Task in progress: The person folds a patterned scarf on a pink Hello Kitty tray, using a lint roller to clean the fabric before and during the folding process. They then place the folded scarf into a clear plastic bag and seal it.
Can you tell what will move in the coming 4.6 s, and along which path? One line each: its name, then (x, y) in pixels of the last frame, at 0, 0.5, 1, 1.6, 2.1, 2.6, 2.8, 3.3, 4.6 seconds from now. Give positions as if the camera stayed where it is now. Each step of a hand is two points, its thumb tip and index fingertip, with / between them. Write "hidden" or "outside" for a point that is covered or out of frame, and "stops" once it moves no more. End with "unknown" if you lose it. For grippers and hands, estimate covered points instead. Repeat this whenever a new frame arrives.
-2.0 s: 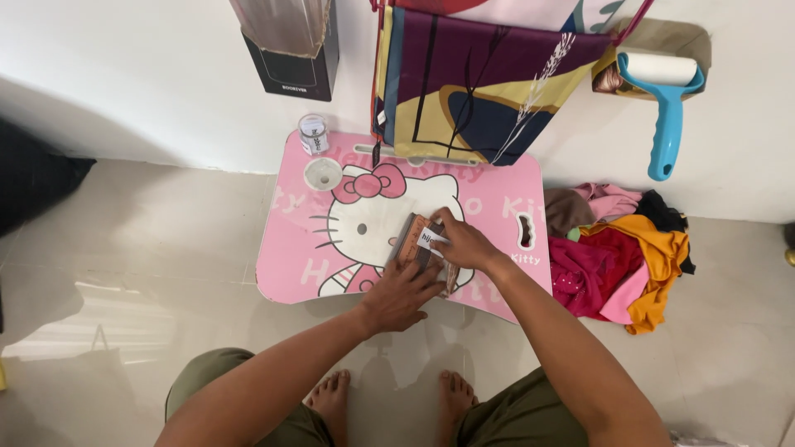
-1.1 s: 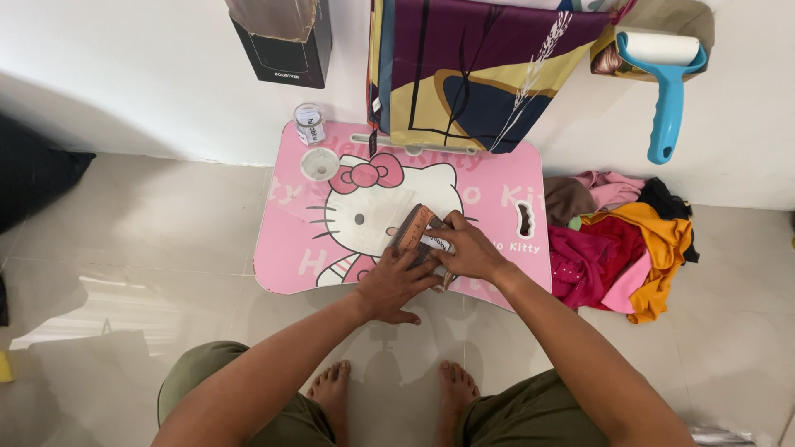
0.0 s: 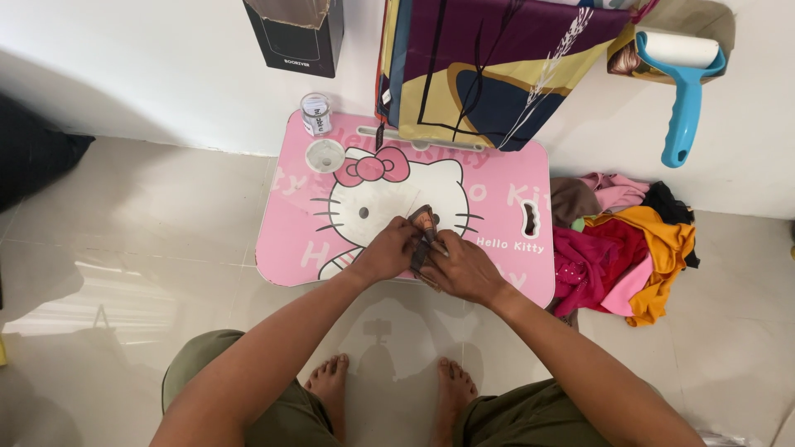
folded brown and orange patterned scarf: (424, 238) (419, 243) (426, 241) (441, 220) (441, 236) (440, 220) (465, 212) (471, 209) (442, 212)
clear plastic bag: (390, 210) (390, 210) (390, 210) (390, 210) (390, 210) (390, 210) (385, 214) (401, 193) (410, 181)
left hand: (412, 245)/(419, 236) (402, 236)/(416, 217) (415, 221)/(419, 218) (429, 182)/(423, 170) (436, 183)/(428, 177) (404, 188)/(395, 187) (383, 237)/(374, 213) (390, 194)/(397, 188) (394, 175)/(393, 174)
right hand: (424, 269)/(432, 254) (424, 280)/(422, 259) (448, 262)/(433, 247) (457, 228)/(446, 219) (459, 245)/(429, 209) (443, 228)/(432, 191) (466, 219)/(458, 183) (467, 215)/(459, 204) (433, 208)/(436, 212)

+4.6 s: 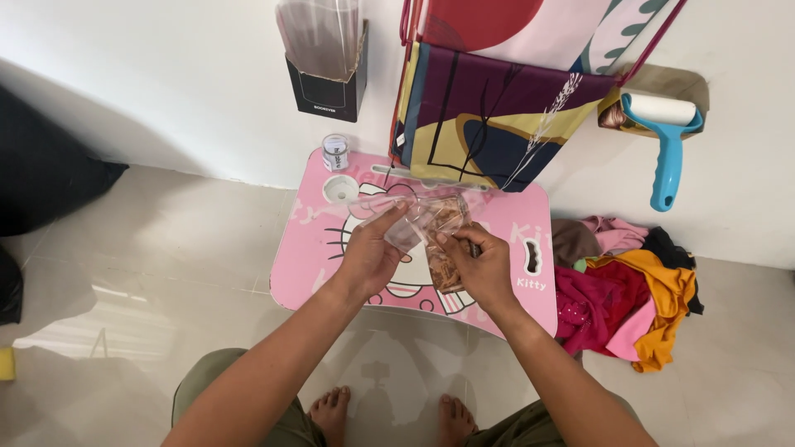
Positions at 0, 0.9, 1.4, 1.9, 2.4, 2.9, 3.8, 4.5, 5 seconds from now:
folded brown and orange patterned scarf: (447, 245) (461, 238) (463, 239) (459, 239) (450, 255) (445, 233) (434, 233) (432, 234) (432, 224)
clear plastic bag: (420, 214) (391, 210) (374, 221) (386, 217) (420, 226) (420, 212) (435, 218) (434, 223) (443, 228)
left hand: (404, 210)/(403, 209) (392, 196)/(394, 202) (387, 201)/(393, 212) (397, 204)/(402, 217) (436, 226)/(429, 226) (434, 220)/(427, 217) (457, 244)/(448, 233) (441, 230)/(437, 223) (450, 237)/(443, 229)
right hand: (439, 240)/(442, 244) (459, 239)/(458, 230) (467, 238)/(468, 232) (466, 238)/(466, 233) (447, 258)/(472, 229) (451, 254)/(465, 223) (455, 258)/(493, 206) (457, 253)/(495, 204) (451, 261)/(514, 196)

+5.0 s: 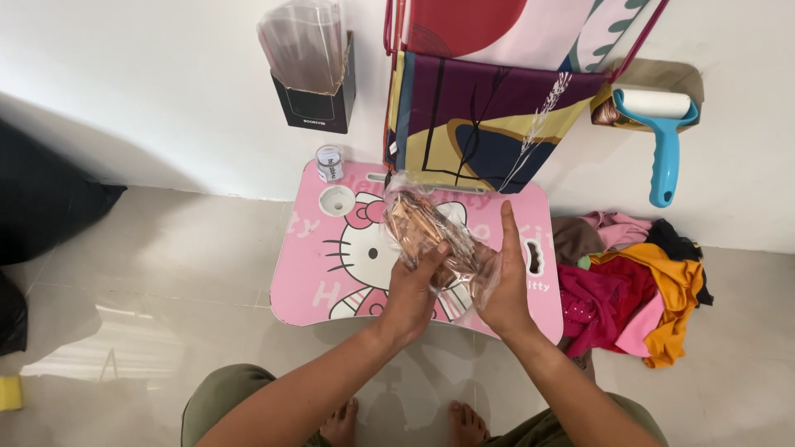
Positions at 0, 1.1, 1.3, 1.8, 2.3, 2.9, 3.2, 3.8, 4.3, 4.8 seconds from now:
folded brown and orange patterned scarf: (430, 236) (427, 237) (416, 236) (417, 235) (396, 225) (398, 226) (400, 227) (413, 232) (431, 236) (429, 235)
clear plastic bag: (439, 242) (434, 243) (426, 249) (428, 242) (406, 232) (413, 242) (419, 241) (427, 249) (442, 255) (442, 258)
left hand: (448, 249)/(441, 240) (380, 215)/(384, 215) (389, 209)/(414, 206) (380, 213)/(395, 215) (369, 210)/(391, 204) (359, 203)/(398, 202) (367, 214)/(403, 204) (379, 215)/(418, 216) (421, 230)/(425, 221) (429, 230)/(408, 211)
right hand: (450, 274)/(511, 205) (448, 271)/(515, 206) (443, 274)/(495, 218) (447, 282)/(502, 214) (450, 276)/(501, 219) (444, 280)/(427, 258) (440, 279)/(440, 241) (432, 288)/(425, 243) (431, 288)/(427, 238) (426, 289)/(419, 250)

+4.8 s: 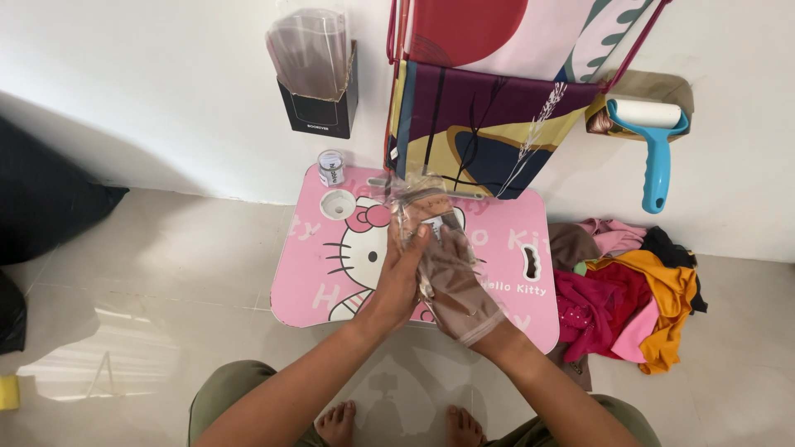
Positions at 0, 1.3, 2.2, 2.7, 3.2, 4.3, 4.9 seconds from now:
folded brown and orange patterned scarf: (429, 232) (428, 237) (415, 236) (413, 230) (408, 225) (381, 216) (465, 263)
clear plastic bag: (441, 255) (442, 256) (440, 264) (438, 261) (434, 261) (395, 228) (491, 225)
left hand: (429, 227)/(408, 210) (390, 225)/(440, 234) (403, 234)/(429, 236) (393, 232)/(422, 232) (385, 228)/(422, 222) (405, 253)/(414, 241) (427, 253)/(411, 214)
right hand: (426, 285)/(419, 247) (412, 295)/(404, 247) (440, 278)/(411, 249) (445, 338)/(405, 281) (436, 294)/(407, 274) (427, 270)/(417, 260) (490, 264)/(492, 229)

